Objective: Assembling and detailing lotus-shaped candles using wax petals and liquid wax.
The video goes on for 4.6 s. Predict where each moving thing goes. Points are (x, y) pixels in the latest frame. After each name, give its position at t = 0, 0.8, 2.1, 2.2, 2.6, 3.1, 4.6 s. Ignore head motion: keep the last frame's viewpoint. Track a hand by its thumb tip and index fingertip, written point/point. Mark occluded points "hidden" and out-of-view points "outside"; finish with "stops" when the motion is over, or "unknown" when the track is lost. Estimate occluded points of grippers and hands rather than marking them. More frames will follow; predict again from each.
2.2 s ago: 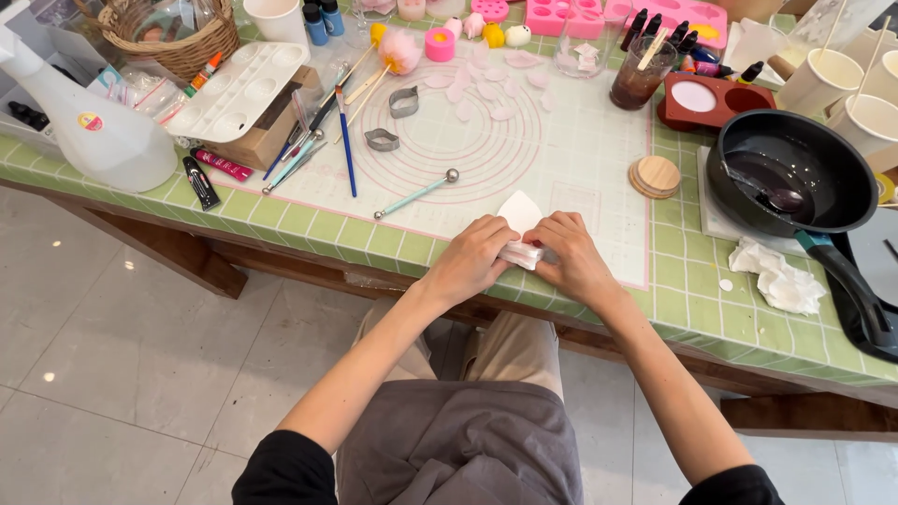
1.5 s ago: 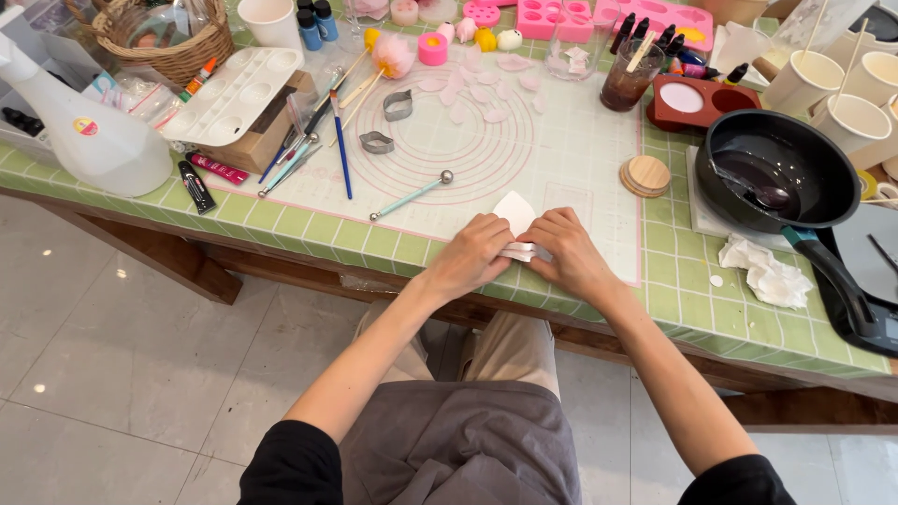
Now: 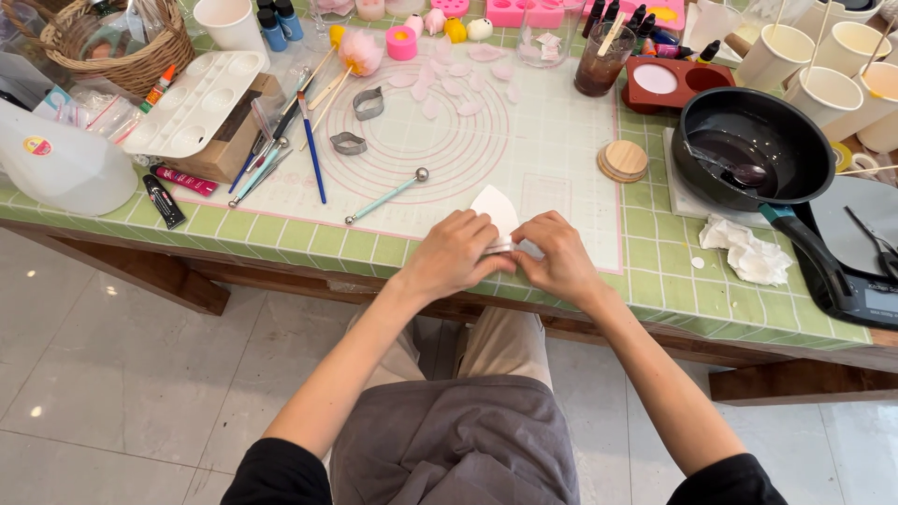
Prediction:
white petal veiner mold half: (494, 217) (496, 216) (495, 214) (496, 214) (490, 214) (493, 223) (447, 225)
white petal veiner mold half: (500, 248) (500, 238) (498, 247) (498, 247) (497, 251) (507, 249) (493, 222)
left hand: (507, 266)/(490, 242) (494, 247)/(497, 231) (501, 247)/(494, 230) (501, 247)/(493, 231) (496, 266)/(494, 227) (494, 259)/(497, 255) (502, 287)/(498, 265)
right hand: (512, 256)/(516, 242) (506, 248)/(509, 230) (513, 246)/(501, 230) (511, 244)/(500, 229) (516, 247)/(504, 233) (517, 265)/(519, 226) (506, 285)/(501, 273)

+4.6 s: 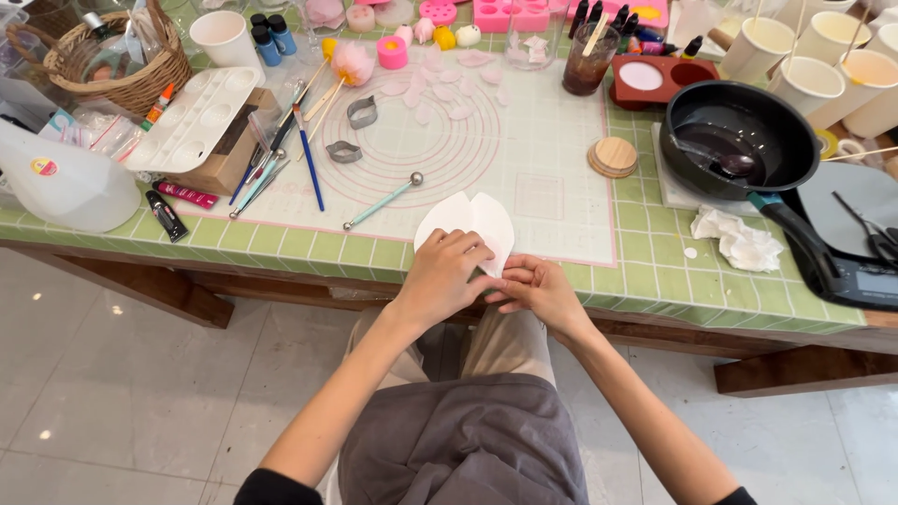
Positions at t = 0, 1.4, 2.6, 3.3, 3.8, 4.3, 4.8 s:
teal metal ball tool: (383, 202) (383, 202) (494, 239) (490, 235) (488, 234) (484, 238) (481, 231)
left hand: (493, 281)/(488, 260) (517, 260)/(510, 254) (489, 242)/(473, 250) (489, 237)/(474, 241) (481, 236)/(475, 243) (480, 237)/(463, 245) (481, 239)/(460, 245)
right hand: (498, 280)/(493, 269) (565, 203)/(498, 186) (578, 195)/(518, 178) (564, 185)/(509, 172) (557, 187)/(509, 177) stops

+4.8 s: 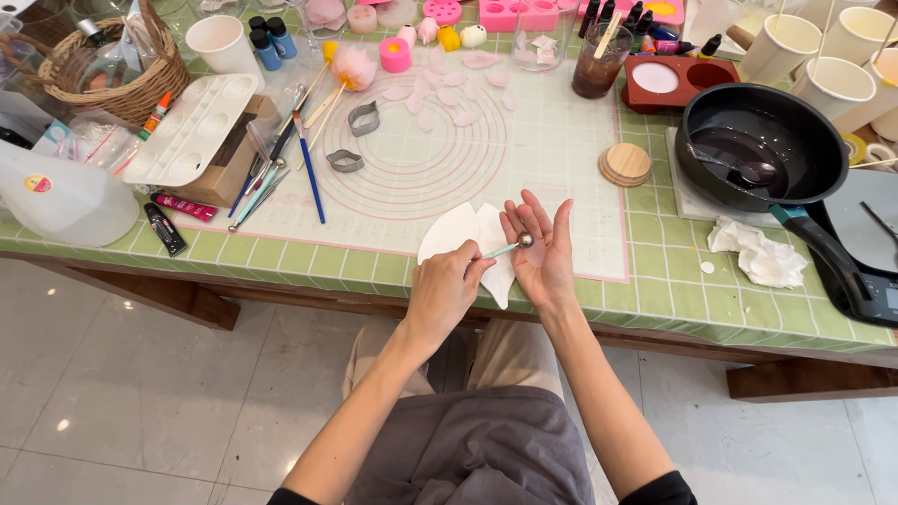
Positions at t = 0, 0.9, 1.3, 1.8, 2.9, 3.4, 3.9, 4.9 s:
pale pink wax petal: (532, 252) (536, 255) (537, 256) (539, 253) (535, 253) (533, 251) (523, 250) (502, 239)
teal metal ball tool: (494, 252) (501, 259) (504, 251) (514, 272) (494, 252) (399, 193) (387, 198) (387, 198)
left hand: (493, 260)/(472, 266) (502, 258)/(479, 267) (504, 256)/(481, 263) (515, 278)/(501, 280) (495, 256)/(479, 262) (402, 200)/(392, 202) (517, 240)/(506, 232) (491, 239)/(499, 225)
right hand: (572, 203)/(524, 194) (579, 208)/(524, 197) (576, 207)/(526, 197) (595, 211)/(530, 193) (589, 208)/(525, 192) (570, 206)/(536, 191) (551, 208)/(517, 180) (521, 239)/(497, 244)

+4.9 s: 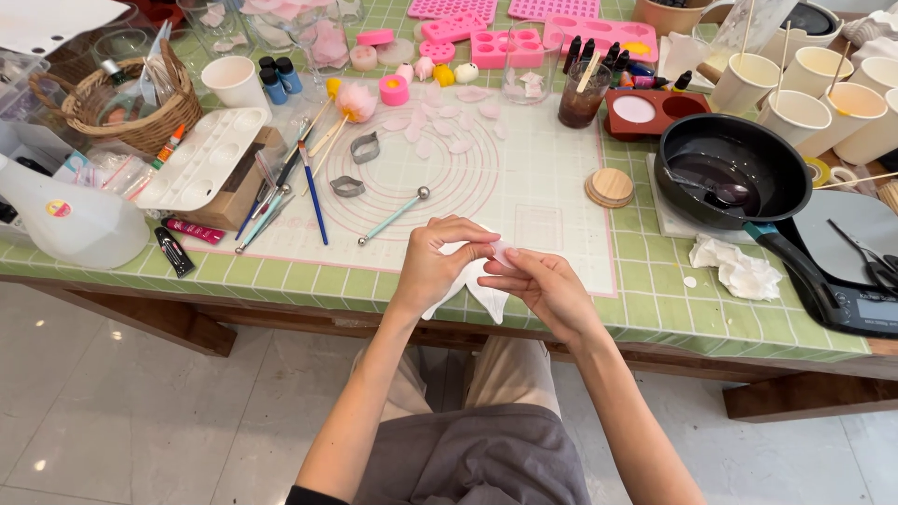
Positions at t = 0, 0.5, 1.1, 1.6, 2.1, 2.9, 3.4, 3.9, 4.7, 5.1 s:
pale pink wax petal: (500, 252) (497, 253) (496, 248) (493, 243) (456, 130) hidden hidden hidden hidden hidden
left hand: (489, 252)/(496, 239) (483, 243)/(487, 239) (475, 237)/(484, 227) (482, 230)/(486, 225) (458, 115)/(459, 115) (547, 40)/(559, 41) (560, 53)/(563, 57) (556, 59)/(558, 61) (541, 29)/(559, 28) (544, 50)/(561, 46)
right hand: (517, 253)/(495, 258) (508, 251)/(485, 254) (514, 242)/(486, 243) (508, 232)/(484, 238) (532, 167)/(521, 170) (529, 164)/(518, 166) stops

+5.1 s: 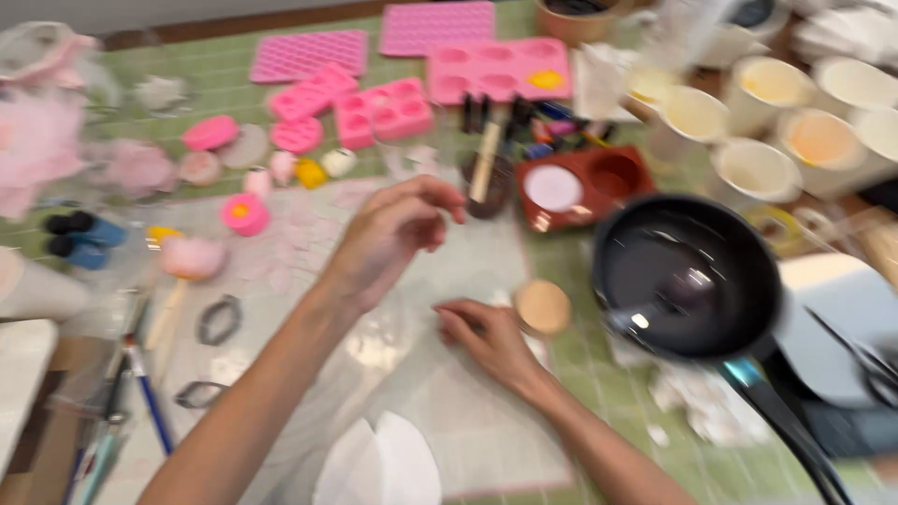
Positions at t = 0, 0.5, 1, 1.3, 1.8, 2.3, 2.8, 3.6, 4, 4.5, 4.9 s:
left hand: (429, 214)/(452, 205) (600, 456)/(621, 433) (680, 427)/(675, 423) (667, 439)/(664, 436) (673, 431)/(670, 430) (562, 359)/(572, 332) (508, 187)/(462, 89) (498, 183)/(477, 65) (481, 195)/(488, 80) (492, 206)/(495, 91) (489, 177)/(486, 50)
right hand: (448, 318)/(437, 311) (592, 472)/(595, 454) (709, 450)/(705, 416) (701, 436)/(694, 417) (697, 440)/(694, 413) (684, 435)/(694, 432) (461, 400)/(476, 396) (440, 380)/(449, 369) (439, 381)/(448, 369) (440, 380)/(449, 369) (449, 362)/(446, 353)

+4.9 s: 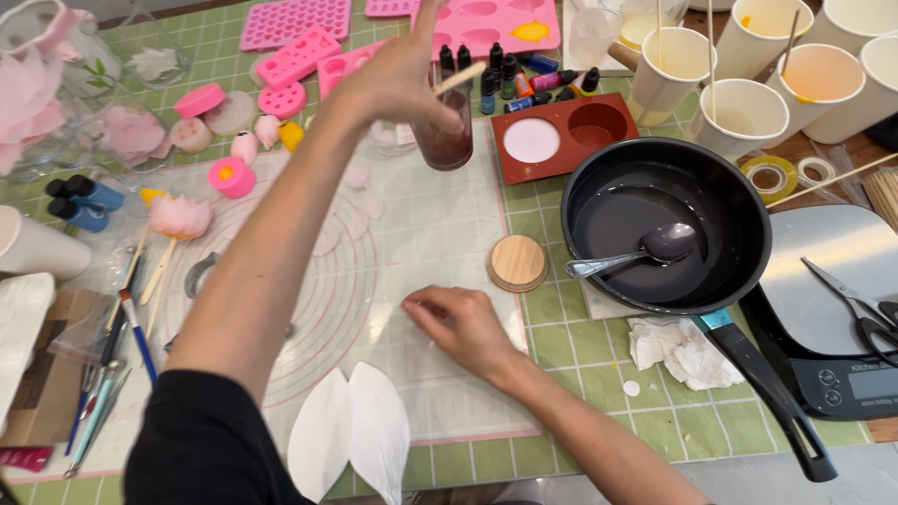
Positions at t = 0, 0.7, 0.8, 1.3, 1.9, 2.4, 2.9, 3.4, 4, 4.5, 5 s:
glass of dark wax with wooden stick: (443, 129) (366, 212) (372, 217) (381, 225) (357, 241) (363, 223) (391, 190) (425, 160) (432, 137) (443, 141) (458, 144)
left hand: (447, 127)/outside (422, 142)/(360, 106) (430, 150)/(373, 105) (434, 158)/outside (413, 180)/outside (407, 177)/outside (411, 172)/(394, 6) (424, 173)/(448, 58) (445, 142)/(439, 32) (475, 125)/(424, 35) (488, 106)/(421, 39)
right hand: (409, 308)/(409, 300) (390, 238)/(399, 210) (388, 244)/(394, 214) (404, 239)/(402, 234) (415, 239)/(407, 230) (431, 237)/(411, 226) (417, 302)/(411, 298) (423, 302)/(415, 302) (417, 297)/(418, 299) (415, 292)/(418, 297) (417, 278)/(424, 297)

